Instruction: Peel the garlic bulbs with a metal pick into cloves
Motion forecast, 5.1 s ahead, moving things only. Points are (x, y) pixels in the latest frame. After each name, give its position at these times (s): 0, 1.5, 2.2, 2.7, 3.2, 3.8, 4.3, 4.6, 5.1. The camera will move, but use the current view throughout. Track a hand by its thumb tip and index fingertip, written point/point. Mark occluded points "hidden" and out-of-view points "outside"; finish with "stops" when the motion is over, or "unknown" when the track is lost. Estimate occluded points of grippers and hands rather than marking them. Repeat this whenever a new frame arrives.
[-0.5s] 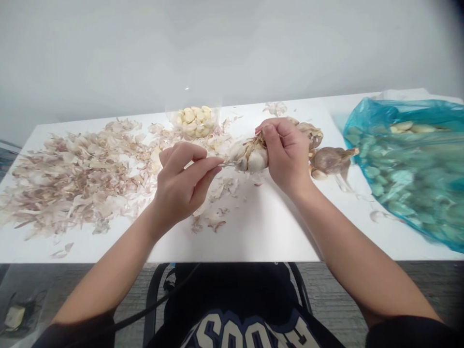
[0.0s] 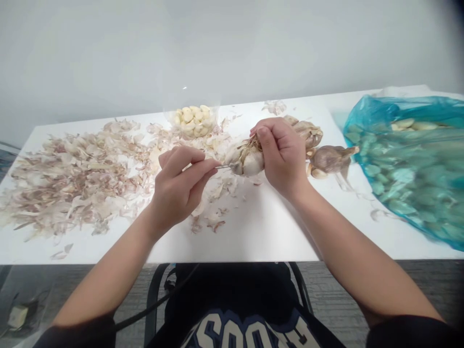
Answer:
white garlic bulb: (246, 158) (246, 158) (248, 156) (248, 155) (248, 157) (248, 158) (247, 158) (254, 151) (253, 151)
thin metal pick: (222, 166) (221, 169) (220, 170) (225, 170) (228, 164) (229, 163) (228, 175) (227, 174) (229, 166)
left hand: (213, 169)/(219, 168) (210, 172)/(216, 171) (208, 173)/(215, 171) (213, 176)/(221, 173) (216, 167)/(227, 163) (220, 166)/(225, 171) (217, 176)/(223, 182) (216, 176)/(220, 179) (220, 168)/(218, 176)
right hand: (261, 127)/(252, 140) (261, 125)/(253, 141) (267, 122)/(256, 137) (259, 127)/(254, 143) (258, 129)/(255, 143) (259, 132)/(253, 144) (257, 132)/(253, 146) (267, 122)/(261, 139) (266, 120)/(262, 140)

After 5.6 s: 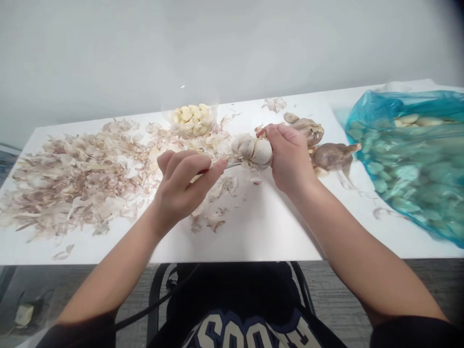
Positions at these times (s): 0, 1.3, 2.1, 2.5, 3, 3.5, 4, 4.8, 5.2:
white garlic bulb: (253, 150) (251, 155) (256, 139) (252, 146) stops
thin metal pick: (230, 165) (235, 166) (225, 162) (228, 148) (227, 158) (220, 150) (220, 147) (223, 145) (224, 148)
left hand: (219, 167)/(219, 170) (224, 168)/(227, 175) (214, 166)/(218, 163) (214, 156)/(222, 153) (215, 159)/(218, 163) (208, 151)/(214, 156) (206, 149)/(215, 151) (212, 144)/(219, 145) (211, 147)/(217, 149)
right hand: (265, 119)/(261, 137) (257, 128)/(256, 142) (276, 111)/(266, 131) (263, 118)/(260, 136) (262, 119)/(258, 137) (261, 119)/(256, 137) (264, 116)/(257, 136) stops

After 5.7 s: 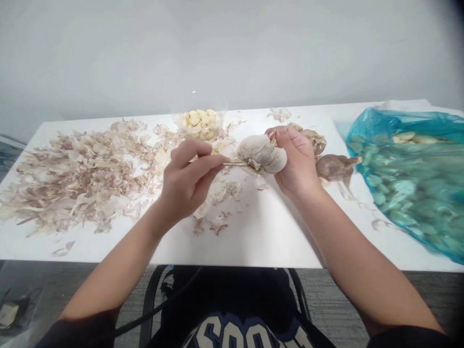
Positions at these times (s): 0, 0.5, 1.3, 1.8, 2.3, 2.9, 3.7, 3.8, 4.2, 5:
white garlic bulb: (262, 155) (253, 161) (250, 163) hidden hidden (243, 170) (241, 165) (241, 164) (240, 164) (237, 171)
thin metal pick: (231, 163) (235, 161) (223, 171) (226, 171) (225, 171) (223, 174) (226, 171) (226, 169) (215, 163) (184, 151)
left hand: (222, 164)/(228, 167) (223, 165)/(231, 165) (211, 173)/(215, 173) (212, 182)/(224, 178) (214, 181)/(223, 177) (213, 177)/(218, 174) (217, 174)/(221, 173) (215, 173)/(221, 172) (206, 169)/(212, 168) (176, 158)/(185, 153)
right hand: (281, 122)/(267, 142) (268, 130)/(258, 147) (262, 136)/(255, 150) unknown

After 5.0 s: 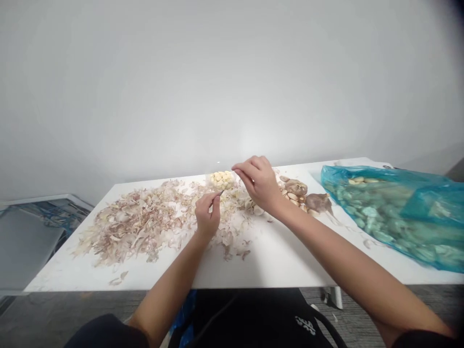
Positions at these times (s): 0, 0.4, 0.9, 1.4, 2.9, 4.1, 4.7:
thin metal pick: (220, 193) (205, 187) (202, 186) (203, 186) (213, 162) (282, 191) (274, 193)
left hand: (217, 197)/(221, 195) (202, 193)/(206, 189) (199, 191)/(203, 191) (201, 191)/(203, 190) (216, 167)/(217, 169) (256, 192)/(256, 195) (252, 186)/(254, 192)
right hand: (237, 170)/(232, 171) (235, 182)/(222, 180) (236, 178)/(228, 180) (235, 187)/(226, 188) (212, 168)/(227, 152) (276, 194)/(274, 195) (272, 197)/(268, 197)

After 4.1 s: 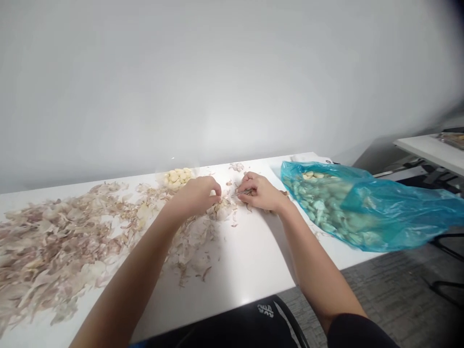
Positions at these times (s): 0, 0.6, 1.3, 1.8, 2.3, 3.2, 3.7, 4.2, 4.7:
white garlic bulb: (221, 207) (216, 205) (217, 205) (217, 205) (216, 204) (212, 205) stops
thin metal pick: (246, 192) (238, 196) (235, 198) (235, 199) (239, 202) (234, 198) (231, 204) (231, 204) (233, 201)
left hand: (218, 197)/(219, 201) (213, 190)/(216, 196) (214, 194)/(217, 200) (212, 194)/(215, 201) (206, 196)/(212, 198) (203, 197)/(206, 200) (202, 197)/(207, 200) (202, 198)/(207, 201) (198, 196)/(204, 199)
right hand: (240, 196)/(238, 197) (236, 200)/(232, 201) (235, 200)/(231, 201) (238, 201)/(234, 202) (241, 202)/(239, 204) (234, 201)/(231, 200) (232, 206)/(228, 206) (231, 206)/(228, 209) (233, 202)/(229, 203)

